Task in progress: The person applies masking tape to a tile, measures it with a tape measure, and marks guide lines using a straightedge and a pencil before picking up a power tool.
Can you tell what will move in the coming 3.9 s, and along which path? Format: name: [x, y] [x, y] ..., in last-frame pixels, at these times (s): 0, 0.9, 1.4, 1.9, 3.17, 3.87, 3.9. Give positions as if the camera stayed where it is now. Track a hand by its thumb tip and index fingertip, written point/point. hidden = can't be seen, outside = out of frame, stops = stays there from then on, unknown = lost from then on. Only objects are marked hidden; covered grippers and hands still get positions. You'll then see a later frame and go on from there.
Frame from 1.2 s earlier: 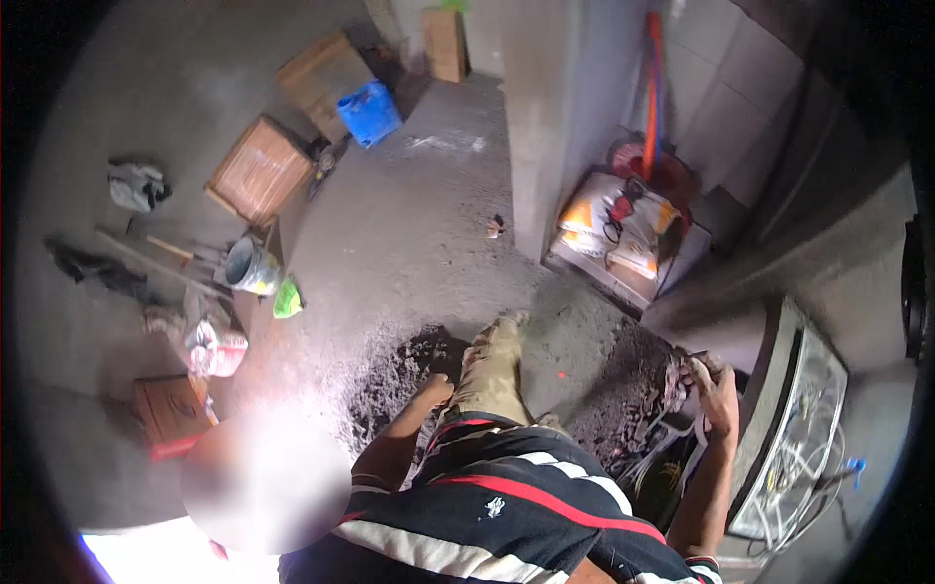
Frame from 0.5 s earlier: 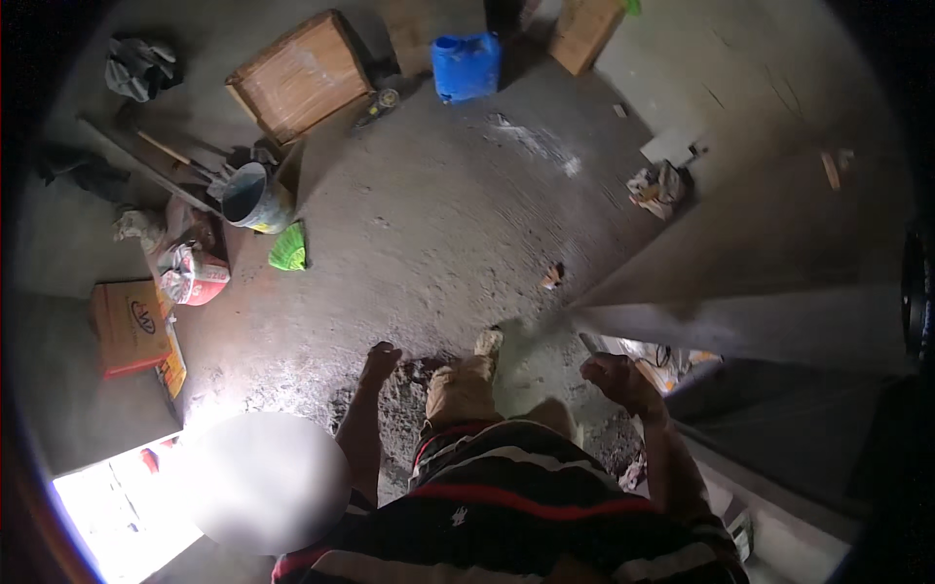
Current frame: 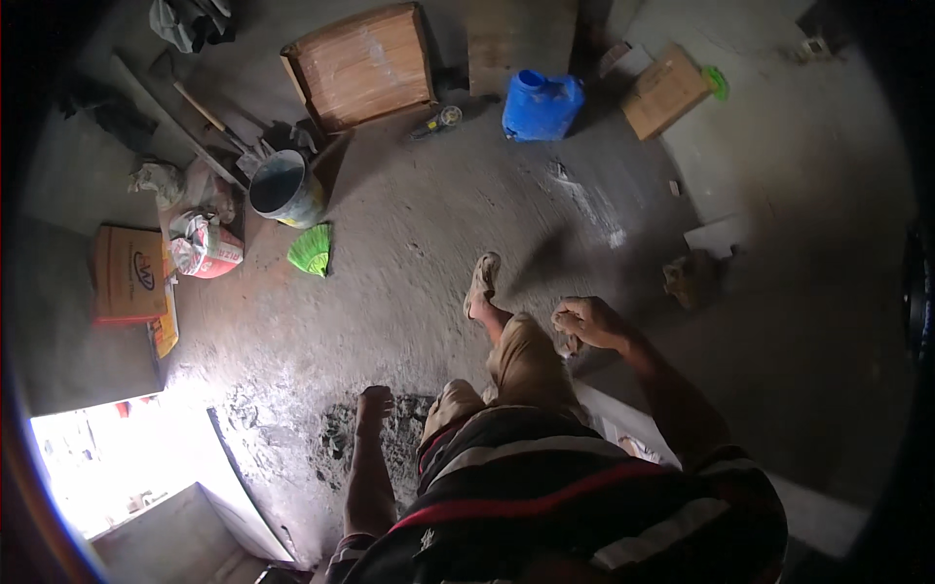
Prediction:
angle grinder with black cord: [438, 123] [438, 123] [438, 123] [438, 127] [552, 147] [603, 346] [606, 350]
left hand: [384, 386]/[387, 386] [396, 127]/[392, 130] [420, 130]/[417, 129] [433, 140]/[427, 131] [506, 149]/[535, 167] [582, 302]/[605, 347] [587, 305]/[605, 356]
right hand: [558, 317]/[556, 318] [539, 125]/[541, 135] [475, 160]/[474, 164] [445, 214]/[442, 220] [540, 170]/[542, 171] [560, 432]/[566, 424] [559, 447]/[565, 436]

